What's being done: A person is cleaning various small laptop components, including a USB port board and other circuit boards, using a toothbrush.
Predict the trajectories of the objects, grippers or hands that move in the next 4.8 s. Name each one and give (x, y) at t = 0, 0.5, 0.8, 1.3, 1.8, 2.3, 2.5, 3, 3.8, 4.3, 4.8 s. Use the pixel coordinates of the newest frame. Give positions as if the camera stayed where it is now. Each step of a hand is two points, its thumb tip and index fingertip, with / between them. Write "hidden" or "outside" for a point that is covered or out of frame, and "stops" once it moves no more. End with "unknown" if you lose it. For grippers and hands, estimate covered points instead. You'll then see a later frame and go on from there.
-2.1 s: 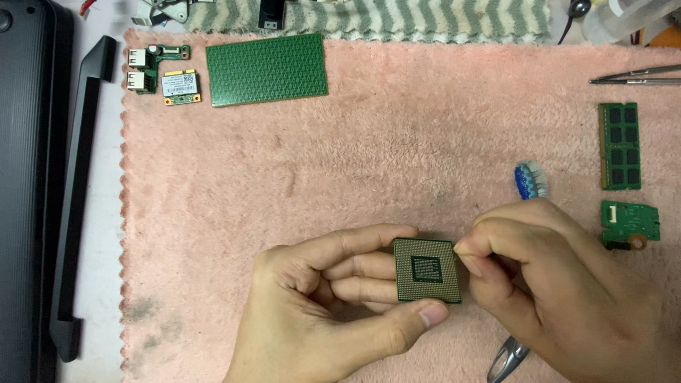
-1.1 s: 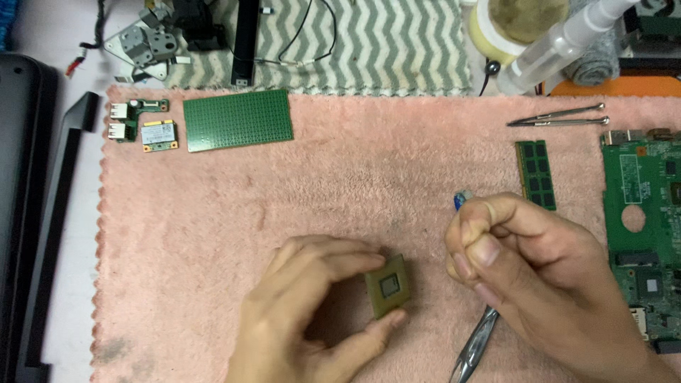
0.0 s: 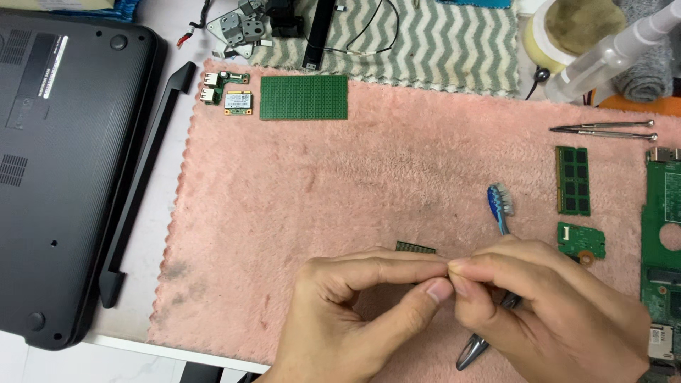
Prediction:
square CPU chip: (415, 249) (415, 249) (415, 249) (415, 249) (415, 249) (415, 249) (415, 249) (415, 249) (415, 249) (424, 281) (406, 253)
left hand: (447, 289)/(457, 272) (437, 281)/(447, 271) (429, 275)/(436, 262) (435, 283)/(419, 259) (442, 298)/(427, 262) (430, 255)/(418, 227) (347, 62)/(352, 44) unknown
right hand: (462, 280)/(459, 261) (467, 271)/(450, 245) (464, 262)/(456, 239) (462, 266)/(454, 244) (463, 263)/(461, 247) (444, 256)/(445, 247) (452, 244)/(442, 204) (479, 260)/(453, 256) (531, 189)/(523, 175) outside outside

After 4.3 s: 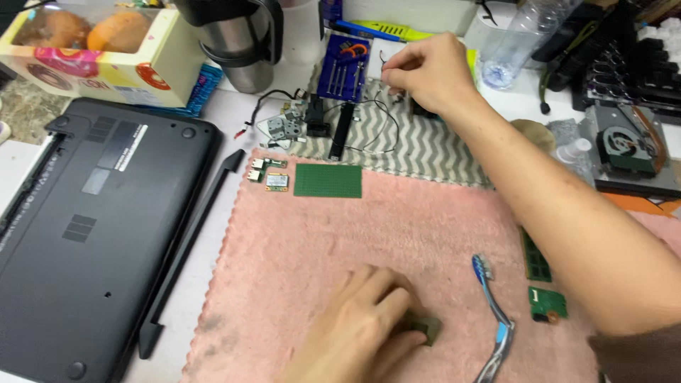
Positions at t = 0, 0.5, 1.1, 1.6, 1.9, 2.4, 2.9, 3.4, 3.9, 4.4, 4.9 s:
square CPU chip: (422, 326) (407, 303) (461, 293) (468, 351) (484, 382) outside (487, 374) (465, 343) (480, 360) (447, 328) (461, 346)
blue and gray toothbrush: (502, 328) (502, 328) (500, 344) outside outside outside outside outside outside outside outside
left hand: (423, 334)/(414, 319) (406, 308)/(409, 291) (433, 300)/(465, 264) (443, 353)/(476, 312) outside/(501, 353) outside/(512, 368) outside/(491, 342) (456, 366)/(457, 300) (469, 382)/(478, 325) (445, 357)/(458, 309) outside/(452, 295)
right hand: (382, 78)/(383, 76) (394, 95)/(384, 91) (498, 341)/(489, 329) outside/(618, 379) outside outside outside/(525, 365) outside/(507, 370) outside/(515, 368) outside/(494, 379) outside

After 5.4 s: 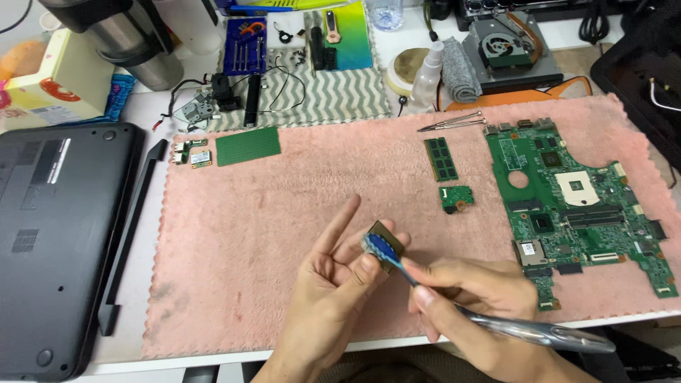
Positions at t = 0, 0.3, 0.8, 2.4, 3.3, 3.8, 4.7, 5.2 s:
square CPU chip: (383, 245) (332, 231) (398, 247) (406, 155) stops
blue and gray toothbrush: (463, 311) (494, 317) (467, 309) (475, 296) (474, 276) (482, 277) (463, 267) (479, 238)
left hand: (376, 260)/(360, 200) (344, 241)/(341, 202) (382, 258)/(408, 227) (251, 75)/(250, 43) (80, 180)/(67, 180) unknown
right hand: (421, 295)/(403, 268) (448, 300)/(430, 274) (431, 282)/(418, 261) (456, 285)/(440, 266) (469, 291)/(461, 258) (474, 289)/(468, 274) (427, 252)/(419, 232) (434, 220)/(416, 193)

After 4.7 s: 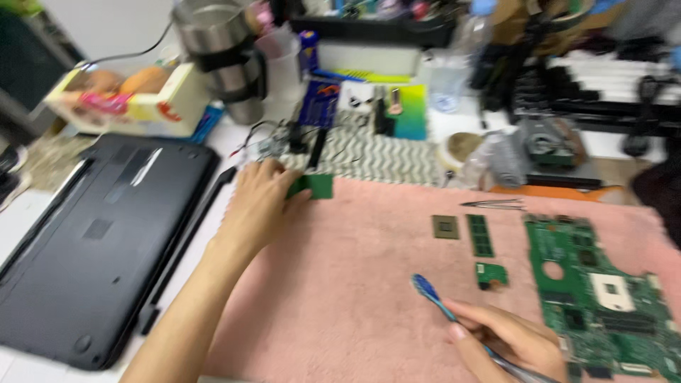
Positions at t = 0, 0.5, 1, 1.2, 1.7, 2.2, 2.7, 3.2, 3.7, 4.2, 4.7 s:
blue and gray toothbrush: (487, 349) (506, 322) (490, 346) (475, 339) (463, 334) (473, 343) (451, 344) (446, 343) (448, 342) (457, 353) (455, 352)
green rectangular touchpad circuit board: (306, 186) (301, 196) (379, 281) (388, 291) (368, 296) (367, 300) (367, 298) (365, 296) (373, 304) (373, 308) (370, 311)
left hand: (306, 197)/(298, 181) (300, 201)/(293, 195) (375, 267)/(393, 245) (371, 271)/(406, 252) (331, 262)/(395, 256) (335, 268)/(398, 260) (337, 267)/(396, 257) (336, 268)/(391, 258) (345, 275)/(401, 266) (342, 278)/(398, 267) (334, 280)/(397, 271)
right hand: (452, 326)/(446, 305) (465, 296)/(450, 268) (449, 317)/(446, 287) (440, 314)/(434, 284) (429, 311)/(417, 285) (434, 315)/(421, 293) (423, 319)/(406, 295) (417, 322)/(402, 299) (415, 325)/(401, 301) (419, 326)/(402, 310) (420, 327)/(402, 306)

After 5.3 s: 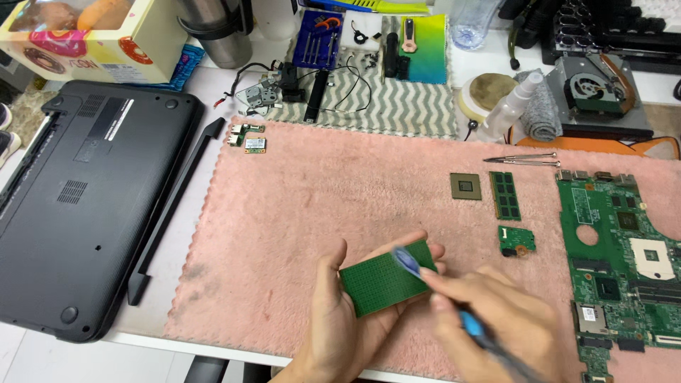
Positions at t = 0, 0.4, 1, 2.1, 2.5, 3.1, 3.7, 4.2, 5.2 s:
blue and gray toothbrush: (472, 323) (472, 334) (454, 331) (552, 312) (532, 318) (526, 323) (542, 339) (532, 330) (452, 351)
green rectangular touchpad circuit board: (387, 278) (391, 279) (384, 269) (397, 291) (406, 304) (413, 311) (410, 310) (416, 312) (405, 285)
left hand: (343, 242)/(422, 238) (350, 246)/(423, 235) (345, 242)/(410, 224) (440, 326)/(449, 281) (450, 345)/(457, 310) (441, 339)/(441, 331) (448, 351)/(433, 329) (436, 336)/(458, 328) (356, 248)/(430, 231)
right hand: (432, 298)/(417, 277) (441, 305)/(424, 292) (423, 315)/(405, 296) (511, 263)/(517, 221) (505, 298)/(533, 263) (498, 301)/(523, 285) (521, 311)/(554, 312) (504, 307)/(542, 302) (408, 325)/(394, 304)

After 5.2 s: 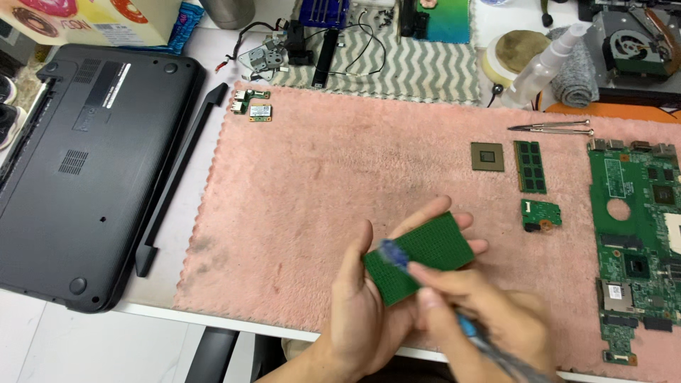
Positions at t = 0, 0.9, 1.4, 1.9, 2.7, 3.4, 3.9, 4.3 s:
blue and gray toothbrush: (468, 327) (450, 333) (568, 288) (574, 289) (517, 302) (516, 300) (494, 316) (497, 306)
green rectangular touchpad circuit board: (419, 259) (397, 243) (397, 240) (398, 242) (411, 233) stops
left hand: (367, 219)/(447, 202) (343, 209)/(425, 190) (346, 223)/(428, 188) (380, 231)/(425, 188) (378, 211)/(444, 203) (374, 215)/(428, 205) stops
right hand: (422, 299)/(407, 278) (415, 304)/(406, 291) (531, 257)/(517, 227) (533, 248)/(519, 218) (478, 267)/(464, 240) (482, 257)/(469, 240) (468, 274)/(456, 259) (456, 276)/(452, 267)

